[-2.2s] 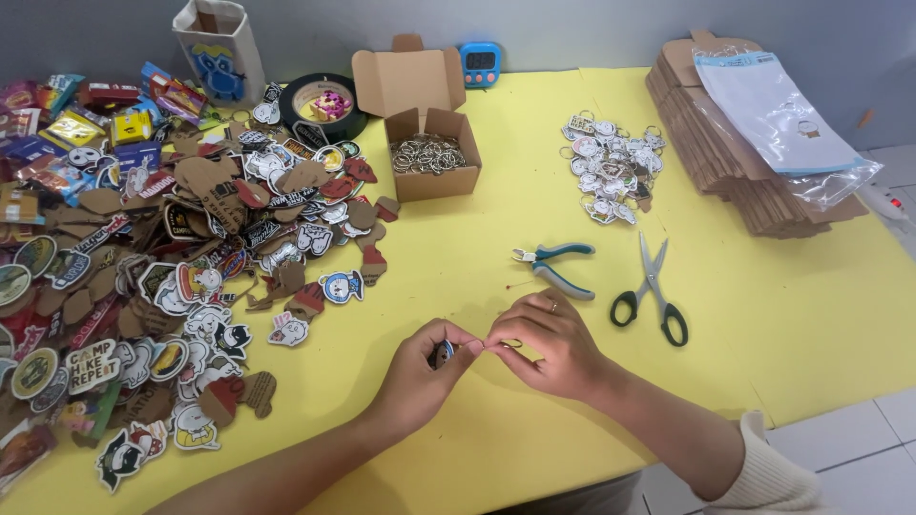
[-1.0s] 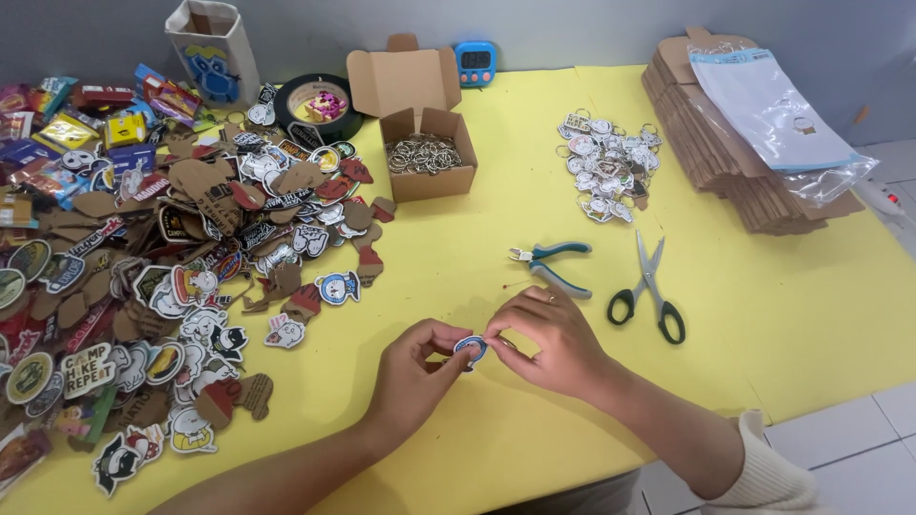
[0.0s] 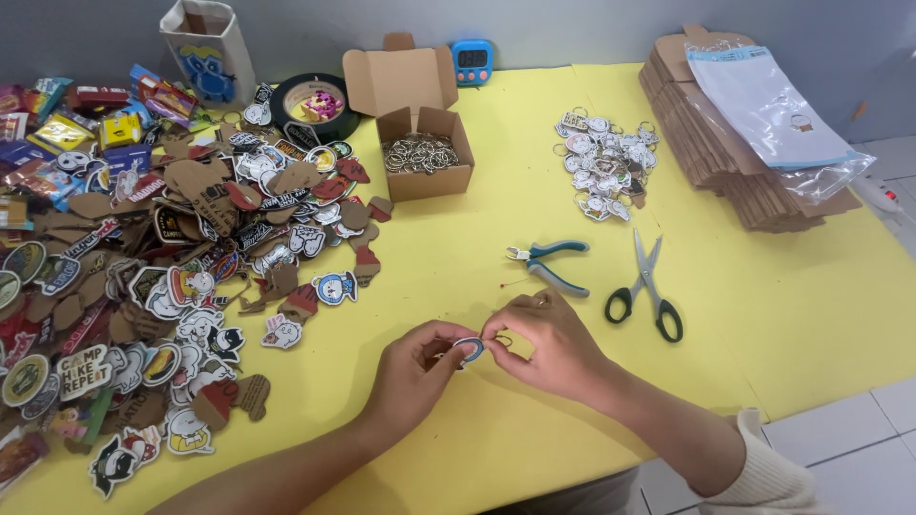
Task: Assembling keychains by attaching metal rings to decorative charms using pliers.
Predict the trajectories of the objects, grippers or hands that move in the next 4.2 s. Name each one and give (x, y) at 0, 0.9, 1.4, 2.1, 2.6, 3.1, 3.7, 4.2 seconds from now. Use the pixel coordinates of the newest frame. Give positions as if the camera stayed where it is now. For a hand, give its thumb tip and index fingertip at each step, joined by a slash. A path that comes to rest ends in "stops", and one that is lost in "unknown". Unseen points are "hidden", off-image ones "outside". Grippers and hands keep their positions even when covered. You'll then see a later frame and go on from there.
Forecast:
right hand: (491, 337)/(490, 342) (488, 340)/(492, 344) (481, 346)/(481, 344) (483, 344)/(486, 344) (481, 353)/(483, 347) (477, 348)/(482, 346) (485, 341)/(488, 345) (484, 346)/(488, 351)

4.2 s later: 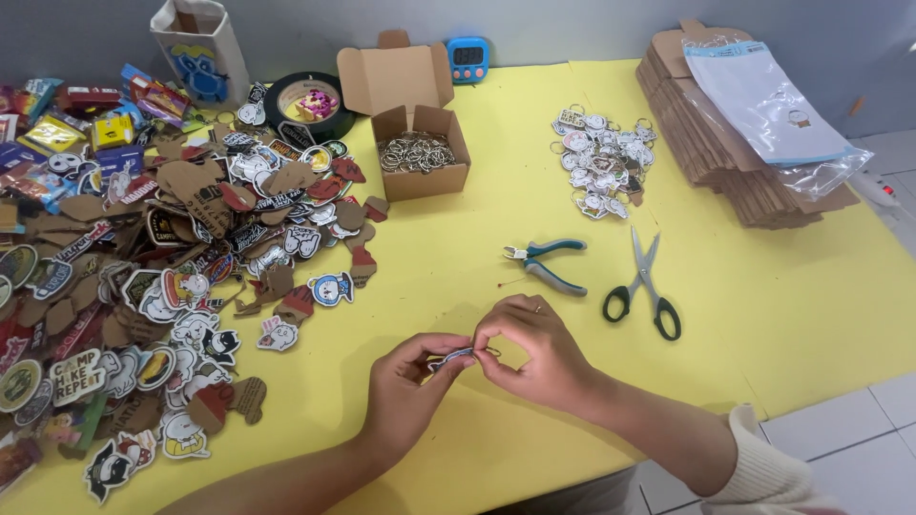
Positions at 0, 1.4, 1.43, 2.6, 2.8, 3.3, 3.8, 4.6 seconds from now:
metal key ring with chain: (491, 352) (483, 360) (483, 362) (479, 371) (480, 373) (478, 372) (480, 372) (482, 380)
left hand: (469, 362)/(465, 347) (469, 372)/(472, 369) (469, 374)/(472, 371) (465, 383)/(471, 381) (469, 382)/(474, 379) (472, 383)/(476, 382) (473, 377)/(475, 374) (484, 372)/(487, 360)
right hand: (480, 346)/(484, 351) (480, 362)/(480, 345) (480, 361)/(481, 349) (484, 365)/(484, 358) (481, 362)/(487, 363) (477, 368)/(489, 364) (478, 366)/(485, 361) (490, 368)/(495, 363)

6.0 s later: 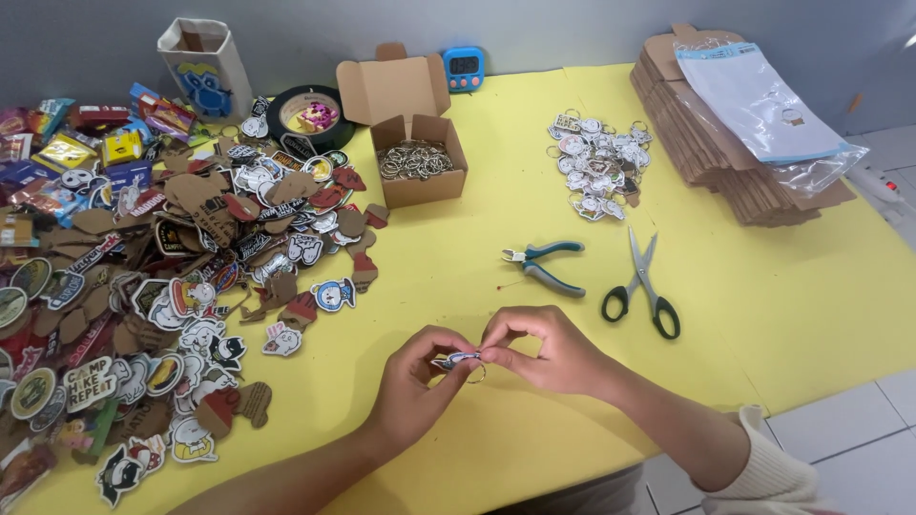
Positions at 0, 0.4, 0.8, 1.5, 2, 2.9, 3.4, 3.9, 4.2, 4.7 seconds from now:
blue and white cartoon charm: (457, 359) (447, 347) (444, 345) (450, 352) (455, 357) (453, 352) (457, 359) (456, 354) (454, 349) (449, 344)
metal key ring with chain: (475, 372) (464, 364) (461, 357) (468, 363) (476, 360) (479, 363) (481, 366) (478, 364) (476, 363) (470, 357)
left hand: (475, 362)/(467, 354) (463, 349)/(458, 339) (456, 347)/(453, 342) (466, 359)/(465, 349) (465, 364)/(471, 351) (471, 352)/(463, 345) (475, 360)/(461, 341) (475, 353)/(472, 357) (472, 352)/(474, 351) (464, 344)/(468, 346)
right hand: (480, 355)/(486, 357) (505, 315)/(515, 267) (532, 292)/(538, 247) (476, 353)/(473, 346) (479, 354)/(481, 352) (482, 346)/(479, 337) (481, 351)/(480, 350) (482, 346)/(483, 340) (480, 345)/(482, 342) (540, 317)/(545, 242)

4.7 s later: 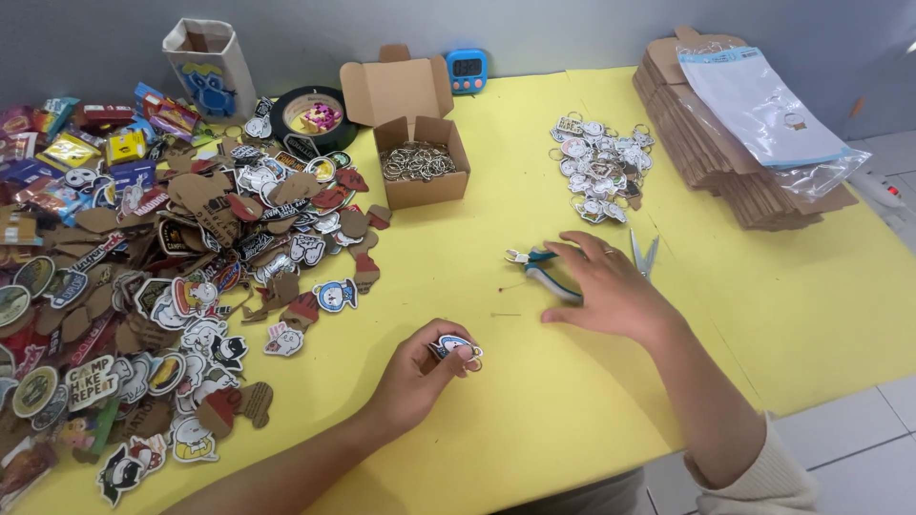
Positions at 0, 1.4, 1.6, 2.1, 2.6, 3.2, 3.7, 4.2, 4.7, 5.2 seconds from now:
metal key ring with chain: (474, 359) (469, 361) (471, 361) (471, 360) (474, 368) stops
teal and grey pliers: (545, 267) (552, 301) (556, 281) (522, 310) (511, 341) stops
right hand: (544, 320)/(549, 245) (546, 321)/(537, 278) (567, 288)/(529, 272) (529, 328)/(507, 313) (500, 376)/(501, 325) (498, 372)/(504, 327) (498, 375)/(501, 325) (497, 373)/(497, 324) stops

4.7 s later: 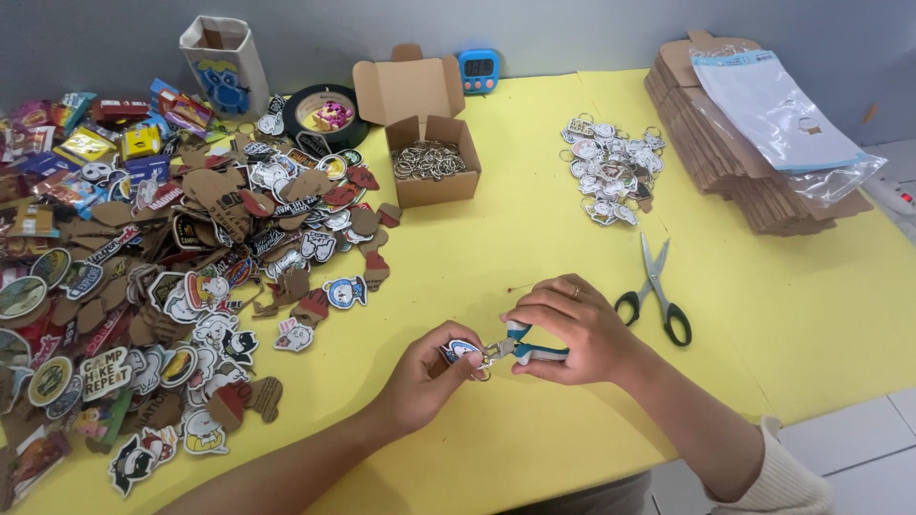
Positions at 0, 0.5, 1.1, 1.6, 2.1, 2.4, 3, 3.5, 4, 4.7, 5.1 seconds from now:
metal key ring with chain: (481, 372) (481, 373) (484, 376) (482, 374) (483, 374) (484, 377) (484, 378) (484, 377) (481, 369) (472, 352) (470, 348)
teal and grey pliers: (522, 345) (520, 346) (521, 351) (521, 348) (521, 348) (520, 351) (522, 351) (519, 353) (519, 346) (532, 294) (569, 262)
left hand: (479, 355)/(481, 355) (481, 359)/(481, 357) (482, 361)/(484, 359) (481, 359)/(482, 359) (480, 358)/(481, 358) (481, 361)/(482, 361) (482, 362)/(483, 362) (482, 361)/(484, 363) (478, 353)/(480, 355) (465, 337)/(468, 336) (464, 336)/(467, 335)
right hand: (509, 367)/(509, 318) (504, 368)/(504, 323) (503, 377)/(505, 327) (502, 373)/(503, 326) (503, 371)/(507, 326) (502, 374)/(505, 326) (502, 374)/(507, 326) (501, 376)/(502, 328) (503, 370)/(503, 322) (522, 311)/(528, 275) (557, 271)/(573, 248)

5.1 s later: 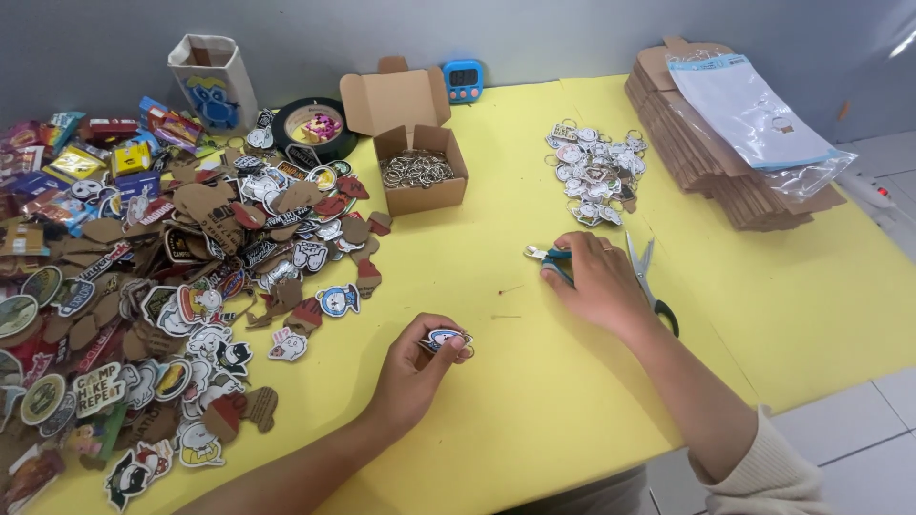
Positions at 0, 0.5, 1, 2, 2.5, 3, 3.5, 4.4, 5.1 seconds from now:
blue and white cartoon charm: (445, 340) (451, 346) (516, 282) (564, 198) stops
metal key ring with chain: (464, 351) (475, 344) (543, 253) (546, 184) stops
white cartoon charm: (209, 340) (209, 340) (209, 340) (209, 341) (208, 341) (335, 298) (443, 300) (447, 300) (459, 312)
thin metal pin: (507, 316) (507, 316) (507, 316) (507, 316) (507, 316) (507, 316) (507, 316) hidden (496, 299)
left hand: (457, 339)/(460, 338) (468, 345)/(457, 343) (476, 356)/(477, 344) (255, 310)/(254, 298) (206, 355)/(200, 338) (342, 303)/(338, 285) (433, 290)/(443, 292) (448, 301)/(447, 293) (460, 315)/(451, 313)
right hand: (547, 272)/(562, 250) (477, 345)/(485, 341) (552, 259)/(547, 257) (544, 254)/(536, 251) (537, 272)/(535, 273) (524, 289)/(523, 288) (519, 304)/(521, 295) (502, 312)/(506, 308) (503, 308)/(508, 300)

